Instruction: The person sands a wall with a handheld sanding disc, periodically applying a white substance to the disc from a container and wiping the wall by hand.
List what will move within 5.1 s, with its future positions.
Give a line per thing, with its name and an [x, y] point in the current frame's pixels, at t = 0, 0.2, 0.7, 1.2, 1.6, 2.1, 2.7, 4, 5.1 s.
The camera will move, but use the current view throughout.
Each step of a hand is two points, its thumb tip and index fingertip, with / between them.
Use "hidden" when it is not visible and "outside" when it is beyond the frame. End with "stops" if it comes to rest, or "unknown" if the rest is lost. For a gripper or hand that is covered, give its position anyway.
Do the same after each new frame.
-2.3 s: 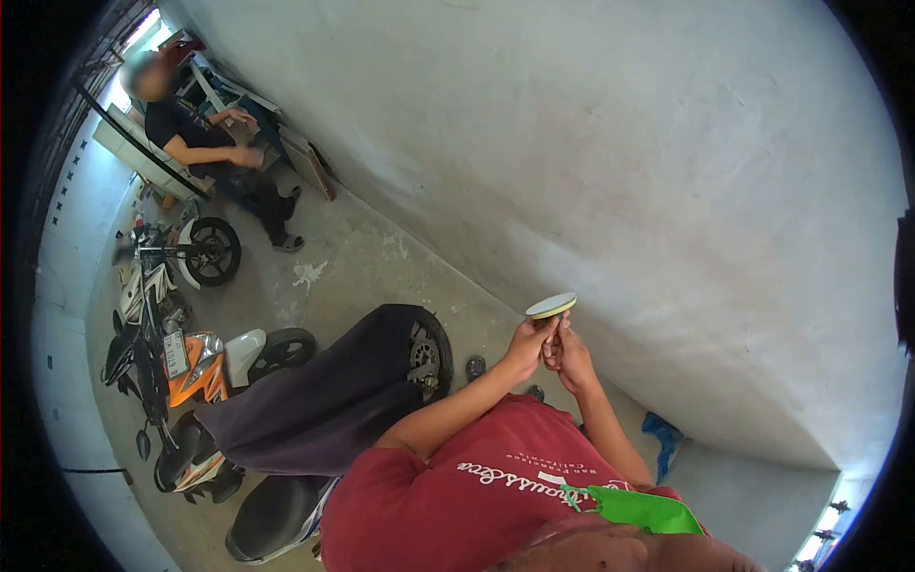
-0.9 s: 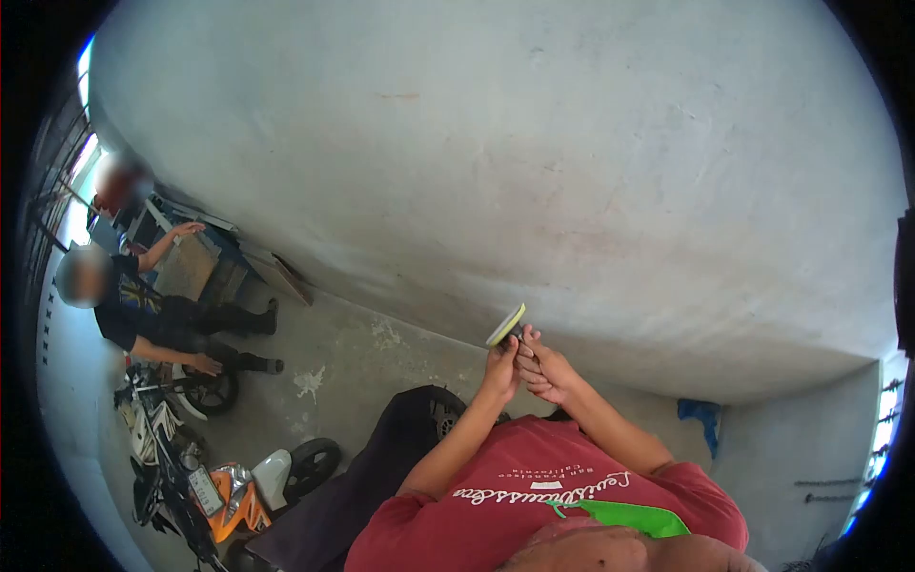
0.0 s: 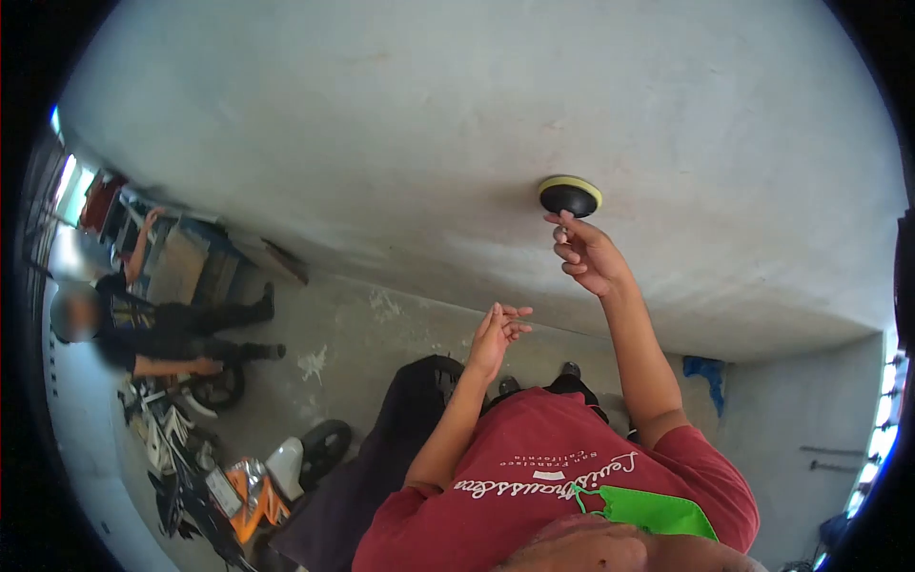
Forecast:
round black and yellow sanding disc with white face: [570, 196] [558, 219] [539, 219] [526, 260] [491, 216] [469, 230] [538, 274] [517, 346] [521, 311]
left hand: [493, 306]/[514, 313] [491, 308]/[510, 314] [477, 309]/[493, 314] [462, 311]/[479, 316] [445, 320]/[460, 323] [420, 343]/[436, 344] [420, 342]/[436, 341] [526, 375]/[512, 308] [511, 351]/[474, 280]
right hand: [568, 214]/[551, 223] [558, 235]/[547, 241] [536, 234]/[528, 242] [515, 259]/[513, 263] [489, 222]/[482, 228] [465, 230]/[463, 233] [528, 275]/[527, 279] [529, 356]/[524, 336] [526, 332]/[526, 313]

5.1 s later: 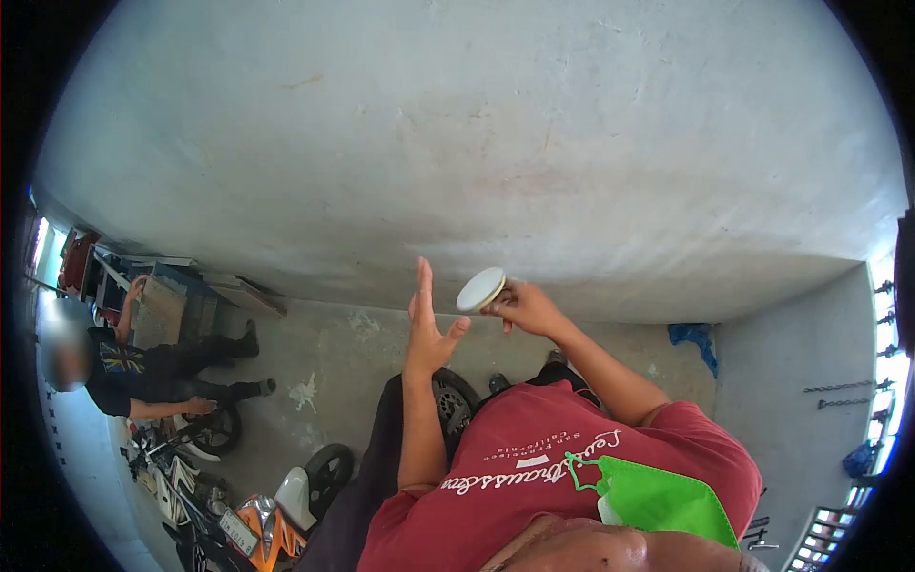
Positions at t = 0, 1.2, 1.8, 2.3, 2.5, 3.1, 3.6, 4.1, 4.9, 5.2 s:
round black and yellow sanding disc with white face: [483, 290] [511, 220] [493, 243] [489, 282] [491, 285] [497, 288] [497, 276] [483, 267] [476, 308] [479, 312]
left hand: [477, 325]/[432, 266] [471, 313]/[481, 282] [520, 329]/[529, 313] [509, 325]/[502, 306] [513, 327]/[504, 305] [513, 329]/[502, 309] [505, 329]/[499, 326] [477, 320]/[474, 319] [459, 334]/[464, 326] [466, 342]/[472, 338]
right hand: [491, 309]/[489, 293] [527, 229]/[496, 236] [501, 255]/[477, 255] [490, 302]/[474, 300] [495, 303]/[479, 302] [495, 311]/[486, 307] [507, 287]/[481, 284] [496, 274]/[471, 286] [486, 311]/[459, 314] [492, 315]/[462, 322]

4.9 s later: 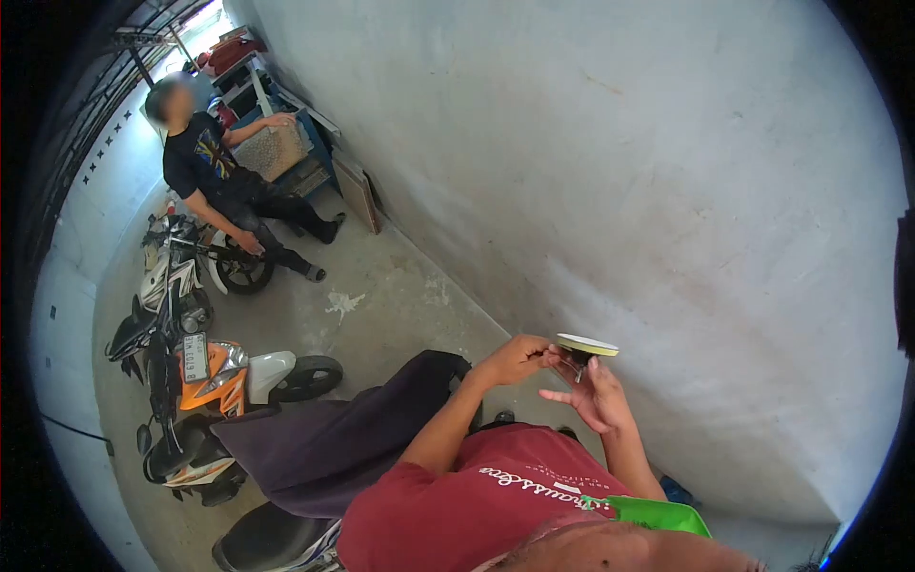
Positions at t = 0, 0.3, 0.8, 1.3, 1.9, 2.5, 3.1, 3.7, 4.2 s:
round black and yellow sanding disc with white face: [586, 347] [586, 352] [603, 342] [514, 229] [589, 322] [564, 313] [574, 321] [575, 336] [581, 348]
left hand: [557, 358]/[560, 354] [557, 368]/[559, 368] [590, 361]/[585, 372] [505, 243]/[493, 254] [579, 318]/[562, 323] [551, 313]/[539, 320] [560, 318]/[545, 325] [554, 320]/[542, 333] [559, 331]/[545, 345]
right hand: [599, 355]/[572, 343] [600, 361]/[570, 350] [595, 355]/[586, 341] [591, 455]/[595, 450] [621, 355]/[635, 333] [556, 373]/[572, 333] [563, 358]/[583, 322] [583, 348]/[609, 306] [567, 383]/[599, 317]

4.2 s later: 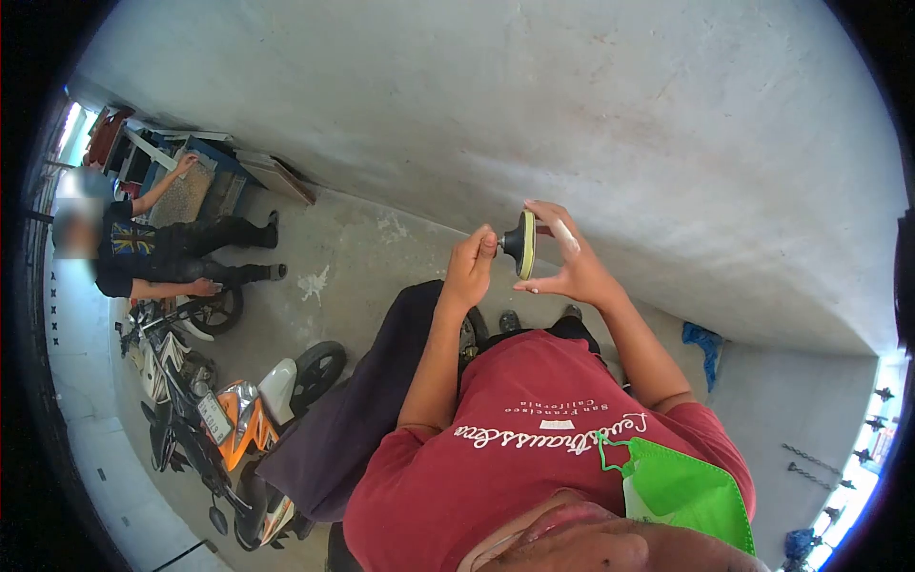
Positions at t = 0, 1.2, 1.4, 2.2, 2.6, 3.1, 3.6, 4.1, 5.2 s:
round black and yellow sanding disc with white face: [523, 243] [535, 257] [532, 263] [539, 278] [542, 265] [551, 268] [388, 91] [359, 89] [435, 159]
left hand: [491, 234]/[486, 252] [500, 244]/[500, 259] [502, 248]/[498, 257] [513, 261]/[507, 272] [521, 252]/[513, 264] [527, 247]/[516, 258] [370, 97]/[380, 107] [357, 87]/[354, 105] [420, 166]/[438, 167]
right hand: [522, 290]/[529, 202] [531, 290]/[541, 213] [554, 245]/[522, 232] [562, 240]/[520, 264] [589, 247]/[544, 232] [573, 250]/[543, 247] [608, 331]/[617, 331] [629, 359]/[626, 369] [608, 300]/[607, 304]

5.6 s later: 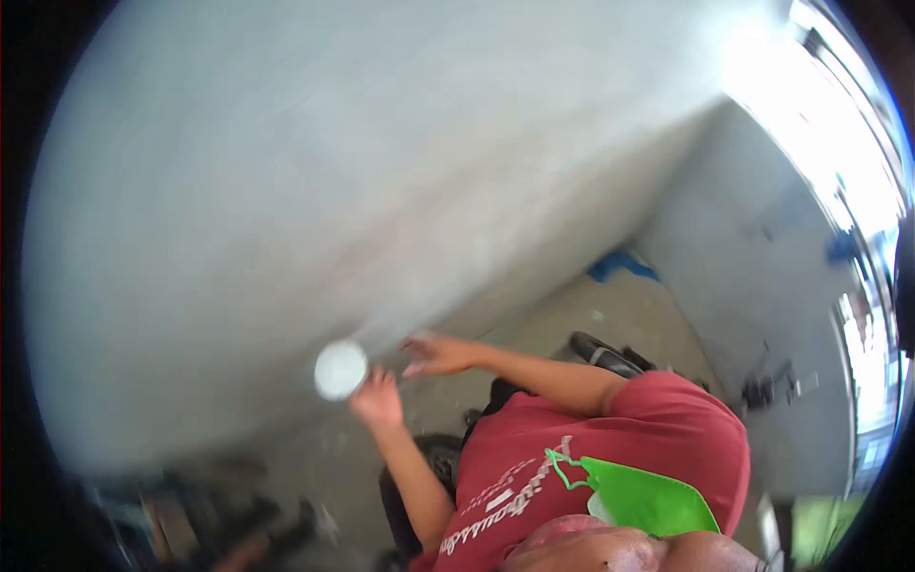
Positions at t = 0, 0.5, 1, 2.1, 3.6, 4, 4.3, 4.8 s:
round black and yellow sanding disc with white face: [340, 370] [448, 306] [491, 256] [412, 226] [323, 238] [329, 247] [336, 253] [341, 261]
left hand: [349, 376]/[359, 368] [439, 315]/[457, 301] [446, 315]/[466, 317] [408, 309]/[411, 308] [347, 223]/[333, 220] [351, 233]/[332, 244] [345, 247]/[331, 263] [326, 273]/[321, 282]
right hand: [415, 373]/[405, 346] [456, 337]/[440, 306] [485, 265]/[488, 273] [414, 231]/[410, 244] [494, 307]/[496, 318] [556, 312]/[563, 317] [536, 307]/[541, 311] [538, 304]/[543, 308]

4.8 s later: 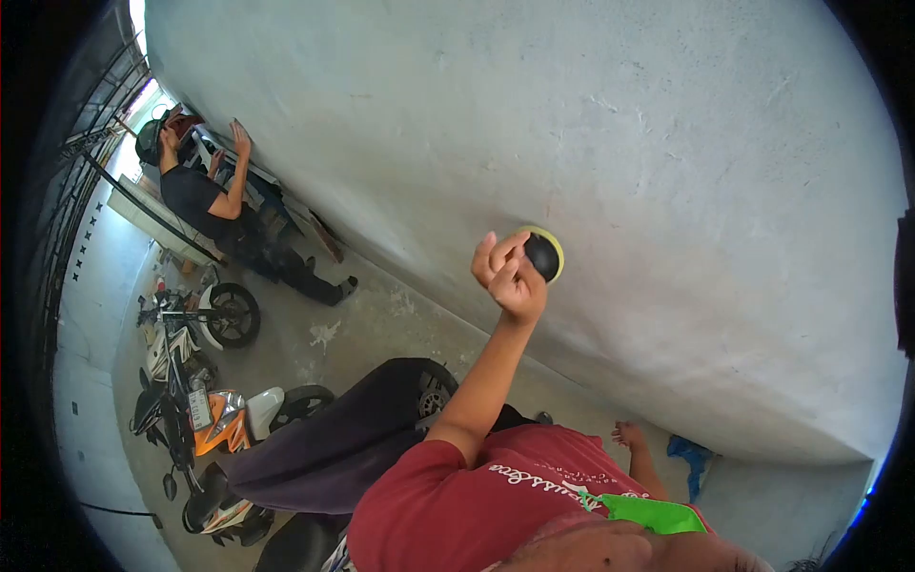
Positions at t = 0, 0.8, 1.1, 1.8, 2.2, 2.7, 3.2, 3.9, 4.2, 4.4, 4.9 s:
round black and yellow sanding disc with white face: [538, 255] [530, 270] [524, 185] [529, 178] [525, 203] [466, 194] [445, 165] [437, 162] [540, 224] [453, 168] [561, 225]
left hand: [520, 245]/[506, 253] [539, 287]/[517, 272] [479, 219]/[468, 194] [479, 200]/[494, 193] [484, 227]/[498, 214] [406, 212]/[433, 206] [383, 179]/[417, 179] [384, 176]/[415, 180] [499, 224]/[523, 236] [410, 177]/[443, 187] [528, 218]/[544, 234]
right hand: [616, 420]/[614, 425] [616, 428]/[613, 434] [617, 433]/[614, 438] [627, 426]/[624, 432] [627, 414]/[624, 421] [635, 429]/[632, 435] [627, 425]/[624, 432] [617, 425]/[614, 430] [610, 427]/[608, 431] [615, 419]/[613, 424] [604, 451]/[605, 452]

